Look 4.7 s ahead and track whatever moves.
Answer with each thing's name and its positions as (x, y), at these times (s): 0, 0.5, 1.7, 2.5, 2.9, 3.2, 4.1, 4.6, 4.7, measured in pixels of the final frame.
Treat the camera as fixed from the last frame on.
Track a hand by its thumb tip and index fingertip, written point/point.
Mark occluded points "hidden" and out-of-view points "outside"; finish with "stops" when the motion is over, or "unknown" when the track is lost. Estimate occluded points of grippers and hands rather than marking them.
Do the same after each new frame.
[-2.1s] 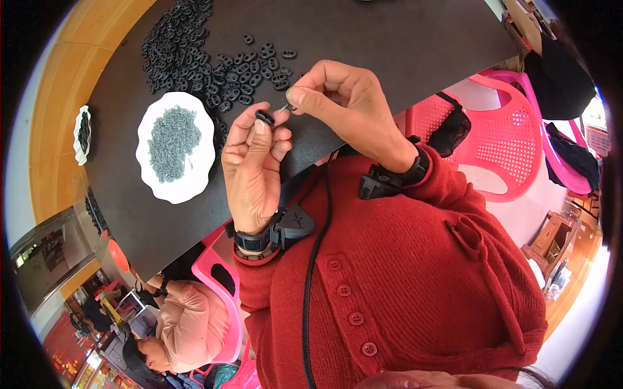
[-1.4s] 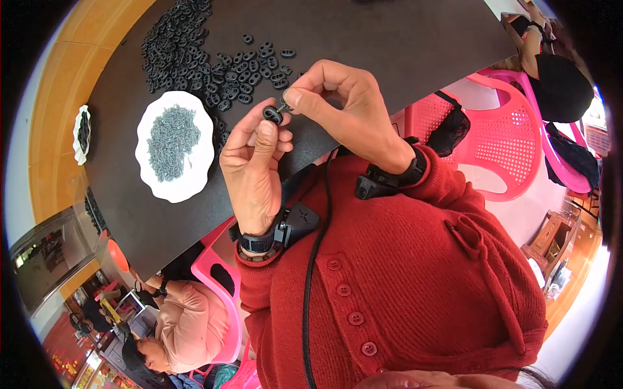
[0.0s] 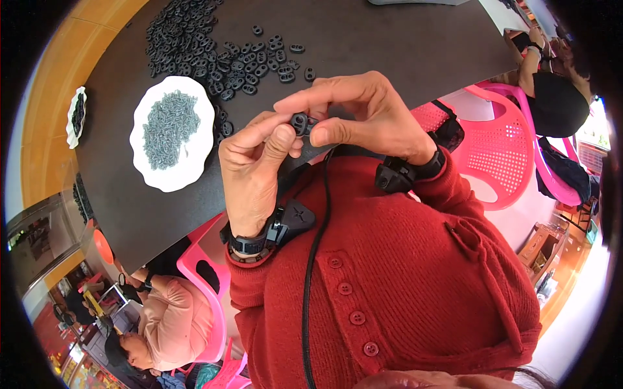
black oval cord lock housing: (300, 124) (307, 123) (310, 113) (309, 110) (306, 108) (311, 111) hidden hidden hidden
left hand: (281, 141)/(287, 122) (292, 139)/(297, 121) (293, 127)/(292, 113) (290, 122)/(291, 111) (289, 121)/(290, 110) (296, 123)/(296, 114) (239, 116)/(255, 108) (230, 129)/(241, 124) (226, 130)/(238, 125)
right hand: (307, 157)/(278, 120) (313, 154)/(287, 121) (304, 148)/(299, 115) (305, 147)/(297, 106) (311, 150)/(298, 92) (310, 140)/(300, 101) (350, 17)/outside outside outside

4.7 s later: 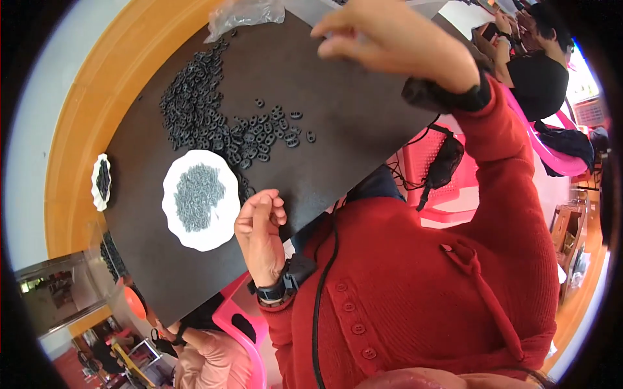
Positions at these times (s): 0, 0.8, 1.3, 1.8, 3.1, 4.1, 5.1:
black cord lock plunger: hidden hidden hidden hidden hidden (339, 130) (317, 154)
small metal spring: hidden hidden hidden hidden hidden (241, 150) (310, 156)
left hand: (259, 208)/(269, 204) (275, 204)/(285, 199) (285, 192)/(295, 188) (302, 195)/(304, 184) (211, 233)/(209, 237) (242, 165)/(254, 159) (300, 163)/(303, 165)
right hand: (309, 52)/(303, 37) (305, 132)/(300, 125) (309, 147)/(304, 138) (355, 157)/(348, 152) (359, 147)/(351, 146) (348, 138)/(338, 136) (324, 163)/(319, 160)

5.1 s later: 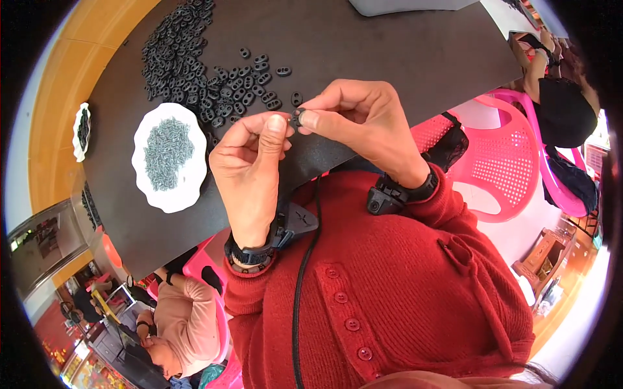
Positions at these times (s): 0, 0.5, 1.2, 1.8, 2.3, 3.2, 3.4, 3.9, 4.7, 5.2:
black cord lock plunger: (299, 118) (304, 119) (304, 122) (308, 120) (309, 121) (318, 118) (318, 117) (345, 98) (336, 106) (325, 118)
small metal spring: (290, 120) (298, 119) (300, 121) (299, 122) (304, 122) (309, 119) (310, 119) (335, 98) (327, 107) (314, 120)
black oval cord lock housing: (274, 104) (274, 104) (274, 104) (274, 104) (274, 104) (274, 104) (274, 104) (274, 104) (268, 104) (281, 121)
left hand: (275, 127)/(281, 128) (286, 126)/(291, 128) (289, 127)/(294, 130) (272, 132)/(285, 128) (291, 133)/(293, 132) (285, 141)/(294, 126) (284, 142)/(292, 127) (249, 142)/(246, 134) (260, 128)/(255, 120) (255, 129)/(269, 123)
right hand: (305, 131)/(300, 125) (310, 131)/(308, 129) (309, 133)/(309, 132) (315, 131)/(310, 128) (315, 132)/(312, 130) (324, 128)/(320, 127) (325, 128)/(320, 127) (351, 108)/(345, 109) (341, 119)/(337, 118) (332, 128)/(327, 127)

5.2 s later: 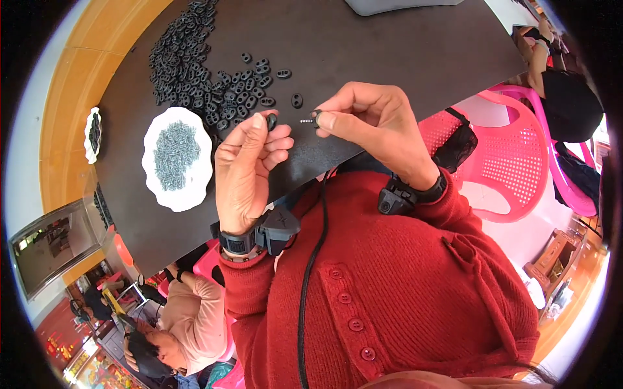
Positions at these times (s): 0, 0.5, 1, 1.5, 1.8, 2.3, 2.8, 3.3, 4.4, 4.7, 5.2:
black cord lock plunger: (316, 119) (314, 123) (314, 124) (320, 135) (325, 142) (326, 148) (326, 153) (325, 155) hidden hidden hidden
black oval cord lock housing: (271, 123) (292, 123) (302, 125) (311, 134) (314, 144) (312, 152) (310, 157) (310, 158) (309, 135) (312, 131) (318, 131)
left hand: (252, 131)/(267, 125) (272, 134)/(285, 130) (282, 136)/(290, 132) (288, 145)/(297, 139) (291, 154)/(302, 142) (291, 157)/(304, 151) (296, 162)/(305, 156) unknown
right hand: (323, 128)/(319, 127) (320, 133)/(320, 132) (321, 135)/(322, 136) (323, 151)/(302, 118) (327, 164)/(302, 138) (326, 169)/(297, 137) (324, 173)/(298, 149) (323, 170)/(301, 149) (317, 167)/(298, 123) (317, 169)/(303, 120) (320, 160)/(310, 130)

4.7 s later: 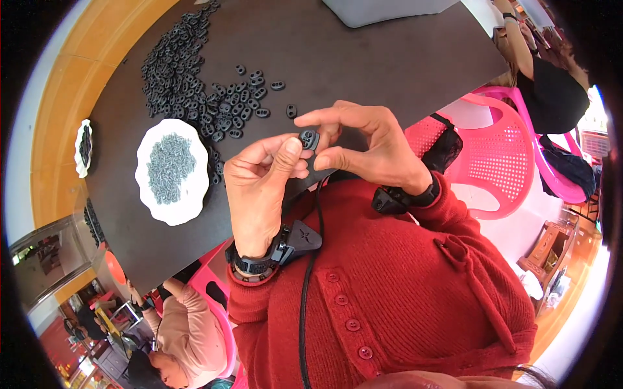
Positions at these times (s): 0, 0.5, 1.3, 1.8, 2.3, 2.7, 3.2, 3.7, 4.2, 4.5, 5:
black cord lock plunger: hidden hidden hidden hidden hidden hidden (269, 152) (278, 151) (284, 149) (289, 155) (288, 140)
left hand: (291, 152)/(296, 147) (295, 153)/(302, 148) (235, 187)/(248, 184) (244, 186)/(260, 184) (243, 190)/(260, 188) (245, 182)/(258, 177) (254, 166)/(272, 164) (268, 163)/(280, 165) (268, 159)/(280, 165) (274, 162)/(275, 170) (264, 156)/(275, 153)
right hand: (313, 176)/(297, 131) (315, 168)/(305, 139) outside (267, 111)/(269, 107) (249, 113)/(240, 113) (248, 111)/(253, 107) (278, 163)/(266, 156) (287, 156)/(268, 145) (292, 152)/(287, 151) (294, 158)/(295, 156) (293, 147)/(297, 150)

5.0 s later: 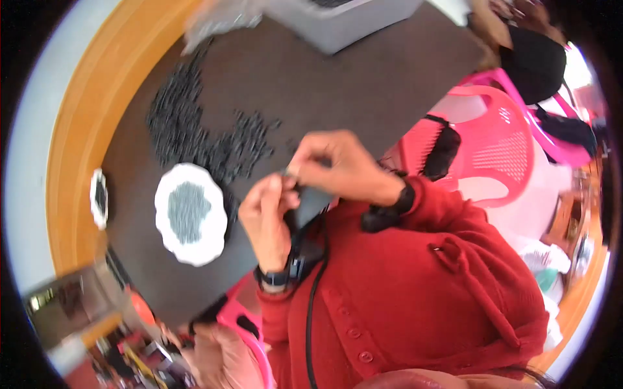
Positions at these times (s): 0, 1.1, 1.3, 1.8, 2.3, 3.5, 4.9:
black cord lock plunger: (287, 175) (289, 196) (288, 197) (307, 174) (313, 172) (311, 170) (292, 186)
left hand: (268, 194)/(278, 189) (283, 210)/(291, 210) (282, 214)/(289, 213) (194, 265)/(193, 262) (201, 251)/(199, 254) (206, 246)/(206, 244) (280, 196)/(283, 183)
right hand: (292, 181)/(296, 183) (292, 201)/(298, 202) (292, 198)/(300, 199) (311, 176)/(319, 180) (316, 173)/(323, 176) (315, 172)/(322, 176) (293, 187)/(300, 190)

